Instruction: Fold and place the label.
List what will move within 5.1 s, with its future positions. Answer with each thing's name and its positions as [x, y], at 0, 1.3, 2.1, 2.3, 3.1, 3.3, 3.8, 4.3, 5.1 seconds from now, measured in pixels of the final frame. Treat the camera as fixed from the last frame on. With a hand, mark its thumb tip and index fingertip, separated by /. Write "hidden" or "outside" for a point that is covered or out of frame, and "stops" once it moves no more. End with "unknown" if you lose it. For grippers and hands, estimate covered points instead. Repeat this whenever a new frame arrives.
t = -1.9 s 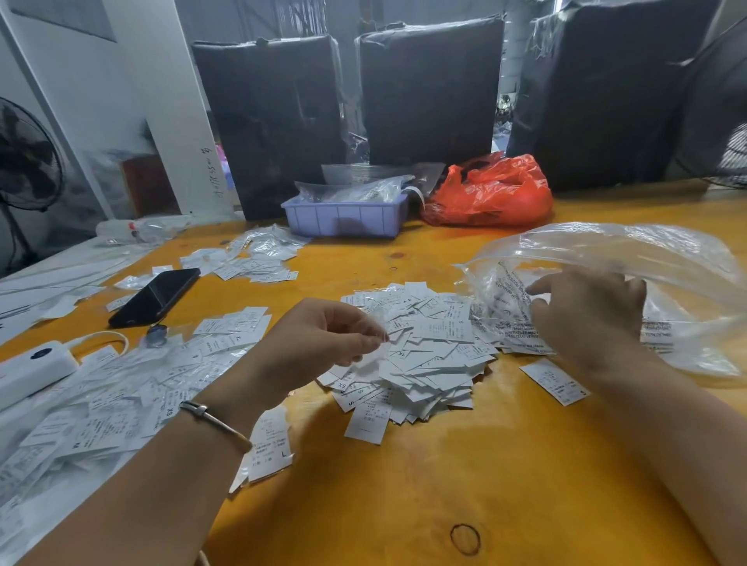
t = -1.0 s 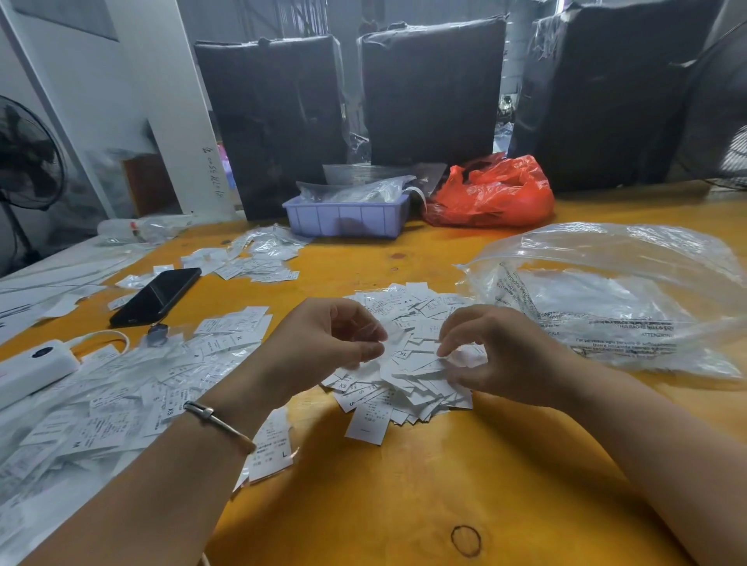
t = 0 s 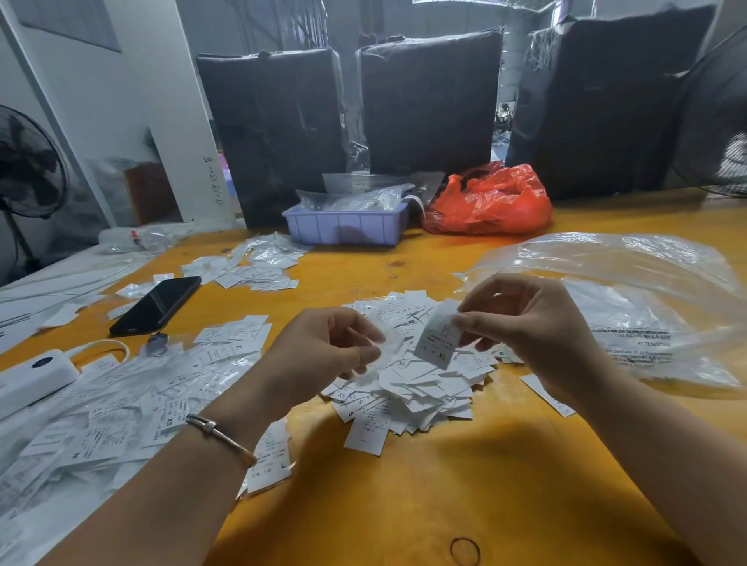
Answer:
white paper label marked XL: [440, 334] [438, 292] [414, 340] [411, 333] [370, 377] [312, 351] hidden hidden hidden
small clear plastic sleeve: [379, 354] [390, 337] [393, 359] [390, 363] [370, 377] [312, 351] hidden hidden hidden
small clear plastic sleeve: hidden hidden hidden hidden hidden hidden hidden [497, 308] [357, 335]
left hand: [373, 354]/[380, 343] [401, 350]/[392, 340] [405, 354]/[405, 347] [407, 349]/[410, 346] [384, 345]/[389, 348] [321, 319]/[329, 315] [264, 352]/[277, 355] [370, 343]/[373, 328] [365, 334]/[360, 339]
right hand: [455, 319]/[463, 312] [451, 291]/[480, 298] [432, 339]/[440, 333] [434, 325]/[433, 301] [434, 325]/[429, 319] [530, 310]/[513, 300] [550, 322]/[548, 323] [503, 285]/[502, 279] [414, 374]/[405, 355]

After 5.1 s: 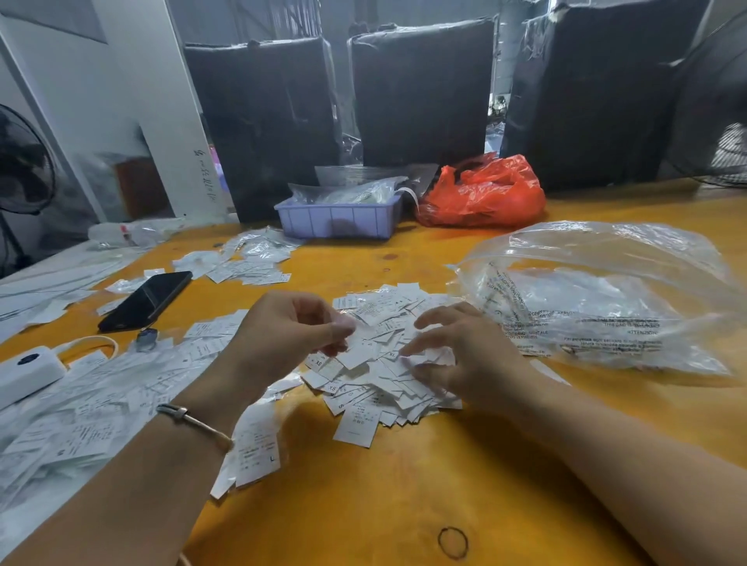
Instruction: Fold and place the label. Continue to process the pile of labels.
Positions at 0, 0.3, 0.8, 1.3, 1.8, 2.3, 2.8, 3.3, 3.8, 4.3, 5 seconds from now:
white paper label marked M: hidden hidden [399, 360] [426, 339] [426, 305] [440, 301] [458, 258] [441, 263] [426, 284] [416, 305] [396, 324]
small clear plastic sleeve: [347, 327] [360, 313] [362, 312] [364, 314] [362, 314] [370, 306] [368, 316] [371, 324] [376, 336] [376, 340] [374, 347]
left hand: [355, 326]/[350, 331] [359, 328]/[350, 335] [363, 331]/[355, 335] [365, 335]/[358, 339] [358, 335]/[368, 332] [360, 305]/[375, 320] [376, 312]/[376, 324] [384, 327]/[376, 316] [384, 330]/[384, 325] [387, 331]/[384, 322] [385, 339]/[389, 326]
right hand: [405, 366]/[396, 347] [402, 367]/[395, 351] [386, 368]/[392, 344] [438, 334]/[427, 315] [449, 302]/[458, 296] [453, 299]/[461, 296] [481, 257]/[475, 213] [450, 268]/[480, 198] [433, 283]/[448, 226] [429, 297]/[425, 295] [427, 316]/[424, 299]

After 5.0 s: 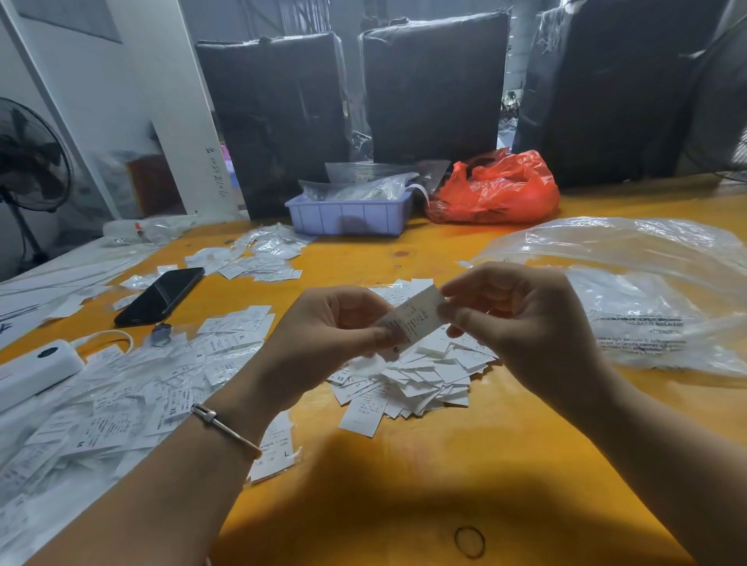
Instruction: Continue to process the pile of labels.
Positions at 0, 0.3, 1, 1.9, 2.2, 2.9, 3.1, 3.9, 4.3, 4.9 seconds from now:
white paper label marked M: [411, 321] [390, 354] [383, 369] hidden hidden hidden hidden hidden hidden hidden
small clear plastic sleeve: [389, 344] [387, 357] [383, 369] hidden hidden hidden hidden hidden hidden hidden
white paper label marked S: hidden hidden hidden hidden hidden hidden hidden [489, 340] [471, 334] [449, 349]
small clear plastic sleeve: hidden hidden hidden hidden hidden hidden [528, 290] [384, 330] [387, 333] [393, 345]
left hand: [400, 336]/[403, 323] [412, 353]/[411, 317] [416, 356]/[417, 320] [283, 340]/[292, 349] [269, 344]/[290, 350] [359, 339]/[357, 331] [368, 338]/[365, 331] [399, 340]/[383, 344] [407, 338]/[376, 346] [409, 346]/[360, 354]
right hand: [442, 313]/[440, 295] [423, 341]/[419, 325] [423, 345]/[405, 332] [547, 311]/[547, 295] [559, 306]/[543, 299] [561, 281]/[553, 281] [535, 260]/[535, 258] [461, 353]/[469, 325] [469, 329]/[480, 336] [436, 337]/[441, 335]

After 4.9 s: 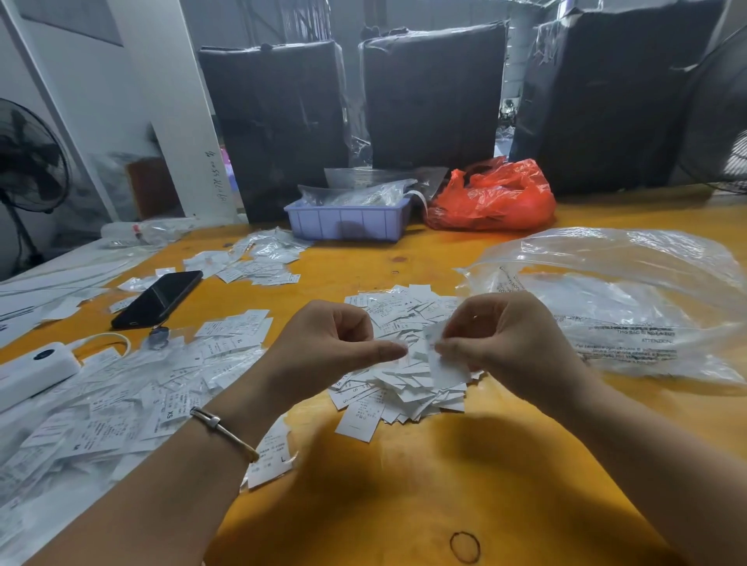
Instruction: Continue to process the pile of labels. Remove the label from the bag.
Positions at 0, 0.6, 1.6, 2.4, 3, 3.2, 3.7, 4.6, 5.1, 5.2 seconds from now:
white paper label marked S: [446, 355] [443, 360] [427, 352] [447, 315] [454, 282] [460, 279] [446, 303] [436, 301] [446, 292] [447, 294]
small clear plastic sleeve: [391, 350] [398, 355] [399, 370] [395, 344] [404, 356] [403, 356] [403, 344] [416, 371] [413, 364] [413, 364]
left hand: [407, 352]/[357, 359] [405, 353]/[375, 365] [412, 354]/[414, 336] [399, 331]/[388, 331] [405, 346]/[406, 342] [408, 351]/[405, 343] [393, 329]/[402, 321] [408, 357]/[407, 362] [408, 359]/[406, 356] [408, 359]/[406, 354]
right hand: [433, 343]/[438, 341] [419, 355]/[419, 350] [408, 354]/[404, 346] [438, 327]/[451, 241] [445, 292]/[454, 227] [454, 287]/[468, 243] [450, 308]/[431, 303] [436, 312]/[431, 313] [441, 294]/[461, 287] [443, 296]/[457, 288]

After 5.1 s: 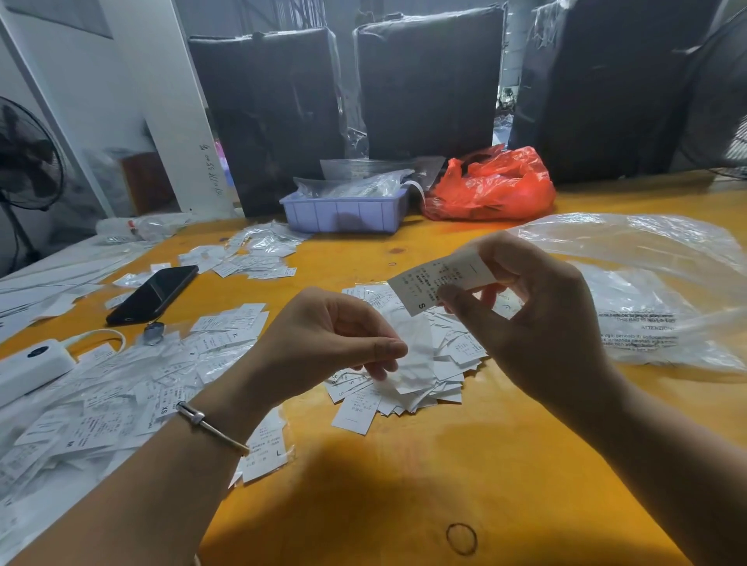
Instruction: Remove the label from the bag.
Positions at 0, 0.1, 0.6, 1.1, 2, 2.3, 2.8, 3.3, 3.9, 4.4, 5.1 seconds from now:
white paper label marked S: [441, 281] [442, 283] [434, 301] [433, 332] [423, 327] [420, 329] [438, 281] [423, 308] [431, 326] [418, 324] [382, 350]
small clear plastic sleeve: [409, 356] [408, 356] [408, 365] [407, 374] [412, 365] [410, 364] [410, 359] [409, 361] [397, 359] [394, 351] [382, 352]
left hand: [403, 351]/[401, 347] [403, 351]/[401, 345] [406, 357]/[404, 351] [405, 356]/[403, 356] [402, 337]/[402, 346] [401, 338]/[400, 340] [401, 348]/[401, 338] [404, 347]/[402, 339] [402, 338]/[403, 335] [403, 333]/[404, 333] [399, 329]/[401, 336]
right hand: [436, 284]/[456, 276] [438, 285]/[452, 277] [440, 296]/[440, 302] [441, 322]/[440, 325] [408, 330]/[413, 338] [411, 332]/[411, 339] [439, 282]/[449, 246] [436, 297]/[435, 295] [447, 317]/[446, 316] [433, 311]/[433, 293] [416, 323]/[403, 310]

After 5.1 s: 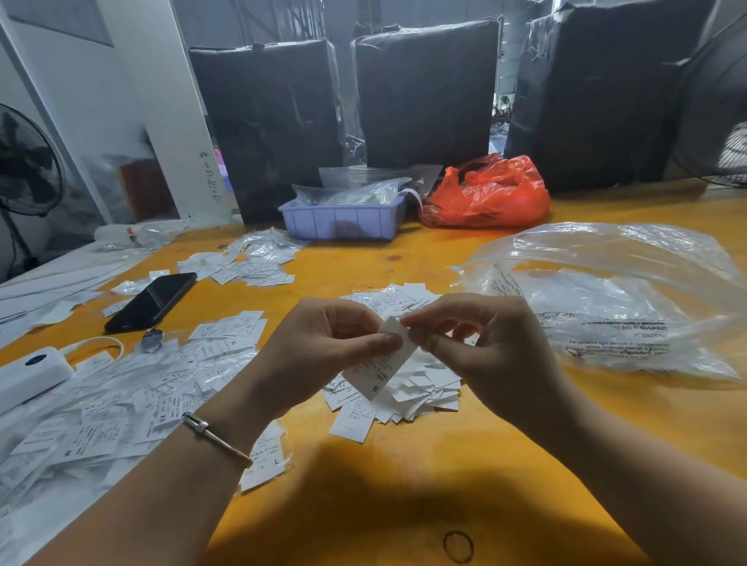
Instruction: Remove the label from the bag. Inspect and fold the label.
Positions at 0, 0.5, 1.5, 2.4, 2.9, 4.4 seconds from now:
white paper label marked S: [379, 358] [326, 371] hidden hidden hidden hidden
small clear plastic sleeve: [379, 361] [326, 371] hidden hidden hidden hidden
white paper label: hidden hidden hidden hidden [459, 335] [463, 291]
small clear plastic sleeve: hidden hidden hidden [386, 328] [379, 334] [395, 346]
left hand: [396, 338]/[398, 344] [346, 334]/[351, 333] [295, 328]/[297, 323] [377, 331]/[378, 336] [368, 344]/[367, 332] [392, 337]/[393, 330]
right hand: [413, 332]/[400, 319] [520, 297]/[505, 295] [562, 283]/[545, 272] [432, 348]/[427, 311] [428, 331]/[426, 328] [459, 290]/[447, 241]

